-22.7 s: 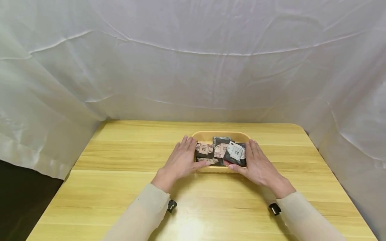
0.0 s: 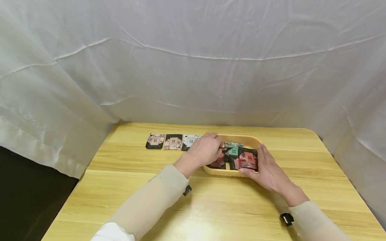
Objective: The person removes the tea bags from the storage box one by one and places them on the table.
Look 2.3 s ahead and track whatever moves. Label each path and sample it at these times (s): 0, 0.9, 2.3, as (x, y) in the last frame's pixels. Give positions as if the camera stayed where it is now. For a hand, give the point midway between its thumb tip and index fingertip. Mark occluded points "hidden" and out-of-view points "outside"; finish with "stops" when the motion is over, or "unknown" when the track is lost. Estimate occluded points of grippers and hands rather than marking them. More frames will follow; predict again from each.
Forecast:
black and beige tea bag: hidden (222, 156) (229, 149)
left hand: (222, 150) (221, 154) (230, 153)

